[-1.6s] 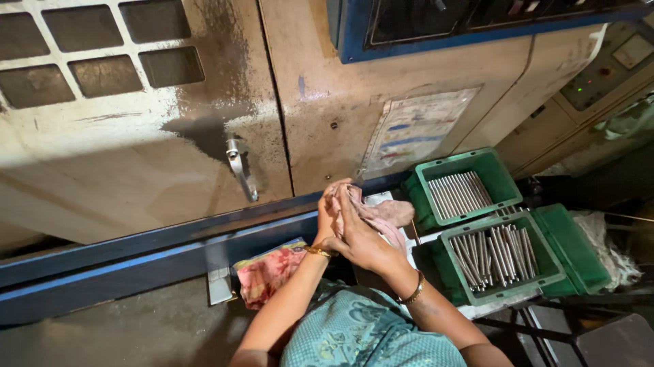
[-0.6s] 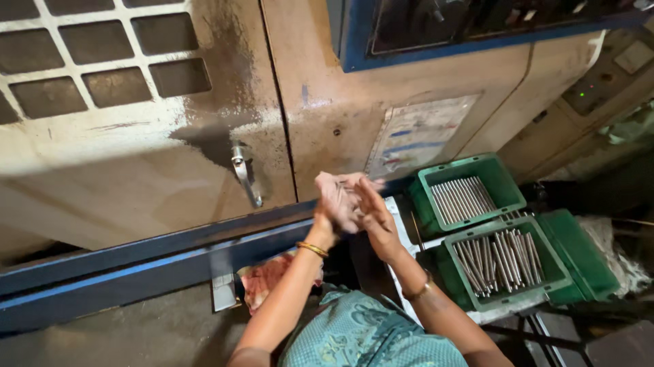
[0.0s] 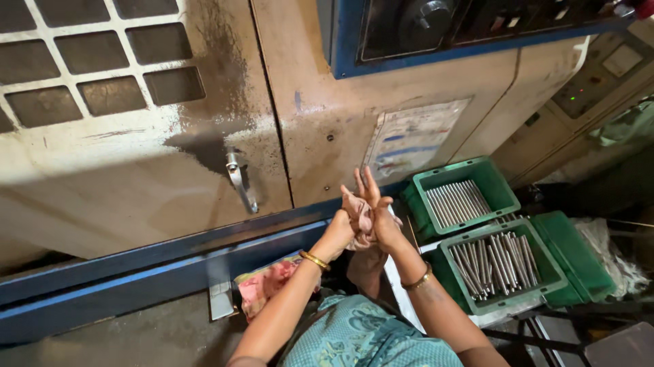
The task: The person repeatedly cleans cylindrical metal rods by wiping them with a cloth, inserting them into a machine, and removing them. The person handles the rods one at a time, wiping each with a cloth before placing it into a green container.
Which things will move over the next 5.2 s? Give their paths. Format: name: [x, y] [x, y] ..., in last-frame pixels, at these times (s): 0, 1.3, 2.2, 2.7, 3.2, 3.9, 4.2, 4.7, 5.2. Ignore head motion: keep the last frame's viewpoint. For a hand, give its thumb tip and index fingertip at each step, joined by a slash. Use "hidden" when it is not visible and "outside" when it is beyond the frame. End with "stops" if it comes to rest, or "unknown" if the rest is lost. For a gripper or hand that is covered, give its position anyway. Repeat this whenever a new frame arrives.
pale pink wiping cloth: [362, 220] [407, 231] [412, 247] [392, 241] [361, 212] [97, 244] [224, 259] [238, 290] [276, 299]
steel rod: hidden hidden hidden hidden [351, 208] [244, 279] [211, 245] [222, 255] [283, 263]
left hand: [367, 219]/[369, 211] [406, 221]/[406, 223] [412, 231]/[420, 229] [386, 221]/[404, 220] [360, 221]/[365, 211] [126, 232]/[135, 228] [212, 252]/[225, 246] [238, 264]/[232, 273] [282, 290]/[266, 293]
right hand: [391, 199]/[366, 167] [458, 230]/[435, 218] [482, 260]/[489, 260] [491, 259]/[493, 275] [370, 239]/[367, 237] [274, 289]/[277, 301] [247, 269]/[246, 279] [254, 266]/[241, 260] [280, 243]/[281, 254]

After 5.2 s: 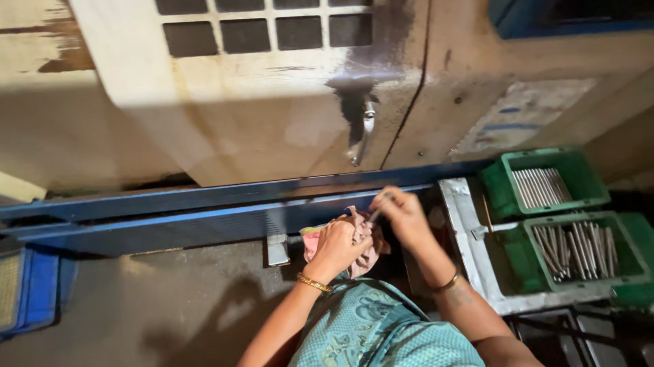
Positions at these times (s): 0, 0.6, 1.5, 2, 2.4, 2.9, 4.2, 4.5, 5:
pale pink wiping cloth: [362, 247] [413, 207] [453, 202] [474, 200] stops
steel rod: [374, 215] [404, 197] [446, 171] [391, 181] [374, 187] [380, 193] [399, 165] [404, 166] [409, 159]
left hand: [368, 240]/[351, 241] [404, 191]/[426, 196] [425, 204]/[423, 184] [394, 209]/[401, 201] [377, 225]/[385, 217] [347, 209]/[351, 200] [407, 212]/[412, 201] [403, 217]/[412, 204] [409, 206]/[418, 195]
right hand: [379, 196]/[375, 206] [410, 211]/[418, 188] [458, 157]/[465, 138] [394, 165]/[386, 155] [377, 174]/[371, 155] [370, 196]/[355, 198] [397, 166]/[380, 158] [402, 156]/[387, 140] [410, 149]/[398, 122]

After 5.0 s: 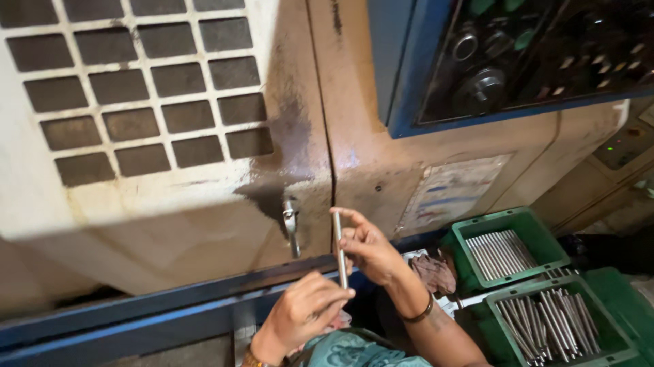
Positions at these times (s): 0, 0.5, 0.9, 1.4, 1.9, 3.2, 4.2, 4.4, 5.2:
steel rod: [340, 251] [336, 260] [345, 240] [361, 192] [352, 169] [351, 191] [293, 219] [290, 227] [303, 215]
left hand: [342, 304]/[348, 292] [331, 261]/[335, 255] [324, 265]/[325, 255] [303, 198]/[301, 174] [311, 207]/[311, 181] [301, 221]/[302, 194] [252, 237]/[264, 230] [258, 235]/[270, 230] [271, 250]/[279, 238]
right hand: [341, 240]/[331, 210] [327, 239]/[310, 241] [351, 226]/[335, 236] [330, 178]/[335, 153] [327, 158]/[332, 142] [352, 170]/[336, 190] [347, 183]/[298, 203] [338, 200]/[291, 219] [337, 182]/[313, 193]

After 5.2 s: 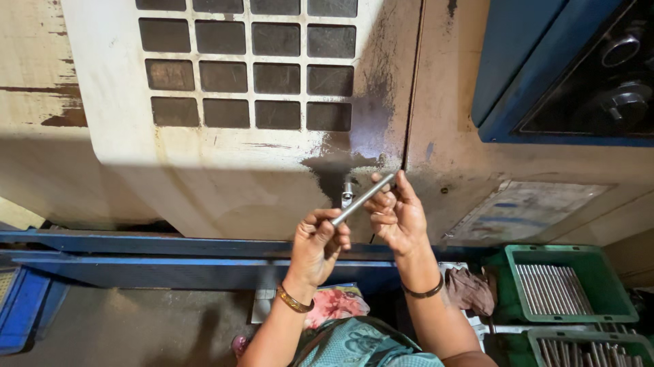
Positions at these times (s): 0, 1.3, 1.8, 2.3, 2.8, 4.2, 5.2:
steel rod: [363, 199] [425, 132] [419, 133] [417, 132] [415, 129] [405, 111] [431, 114]
left hand: [325, 226]/[334, 216] [352, 197]/[374, 181] [350, 196]/[372, 178] [352, 195]/[373, 178] [352, 197]/[374, 180] [367, 113]/[368, 97] [347, 188]/[368, 162]
right hand: [403, 174]/[376, 180] [403, 118]/[409, 98] [396, 117]/[403, 98] [399, 117]/[422, 103] [397, 117]/[413, 105] [380, 102]/[379, 102] [412, 100]/[412, 97]

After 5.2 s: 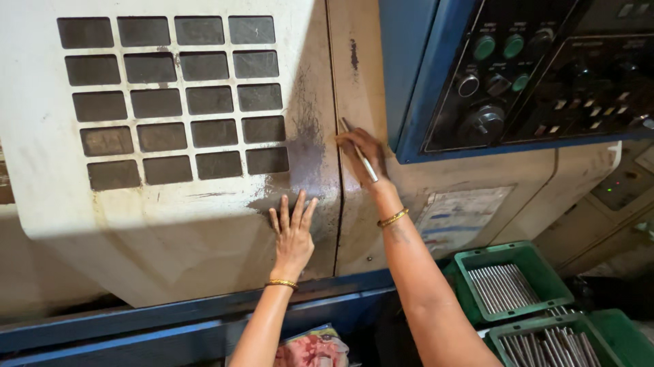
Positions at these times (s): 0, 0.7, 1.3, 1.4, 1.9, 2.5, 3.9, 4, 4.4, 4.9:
steel rod: [360, 151] [368, 148] [355, 144] [336, 152] [250, 178] [224, 182] [214, 167] [209, 167] [206, 169] [212, 169]
steel rod: hidden hidden hidden hidden [201, 163] [220, 165] [224, 175] [214, 177] [207, 183] [211, 185]
sliding machine door with grid window: [195, 181] [120, 191] [21, 201] [12, 202] outside stops
left hand: [300, 228]/[314, 200] [242, 243]/[257, 213] [167, 253]/[181, 223] [167, 254]/[170, 227] [185, 169]/[156, 136] [180, 180]/[152, 146] [178, 178]/[151, 145] [178, 179]/[151, 145] [174, 180]/[146, 146] [168, 184]/[140, 151]
right hand: [341, 141]/[341, 138] [355, 136]/[349, 134] [341, 129]/[335, 129] [318, 141]/[311, 140] [242, 157]/[232, 158] [239, 152]/[227, 152] [216, 170]/[239, 155] [204, 175]/[229, 152] [196, 182]/[226, 154] [200, 185]/[232, 159]

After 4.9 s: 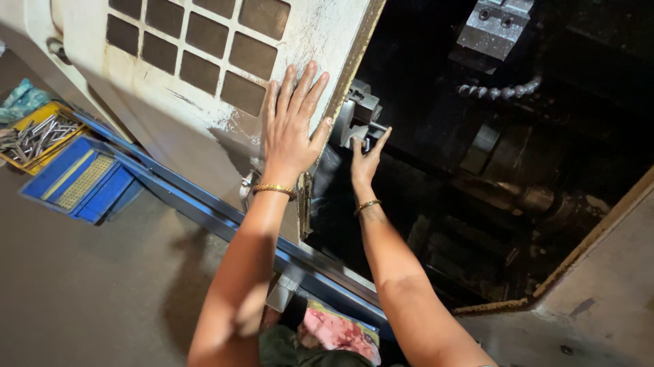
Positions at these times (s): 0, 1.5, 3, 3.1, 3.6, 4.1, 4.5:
steel rod: [378, 126] [392, 126] hidden hidden hidden hidden hidden
steel rod: [367, 143] [376, 200] outside outside outside [396, 329] [334, 298]
sliding machine door with grid window: [177, 77] [177, 77] [327, 135] [349, 145] [391, 164] [397, 164] [397, 164]
left hand: [329, 122]/[324, 73] [341, 131]/[342, 83] [379, 245]/[374, 232] [395, 255]/[391, 243] [428, 284]/[424, 267] [337, 362]/[345, 352] [307, 286]/[303, 286]
right hand: [352, 130]/[399, 119] [371, 186]/[373, 175] [558, 347]/[558, 338] [504, 344]/[501, 336] outside/[505, 342] outside [354, 305]/[353, 280]

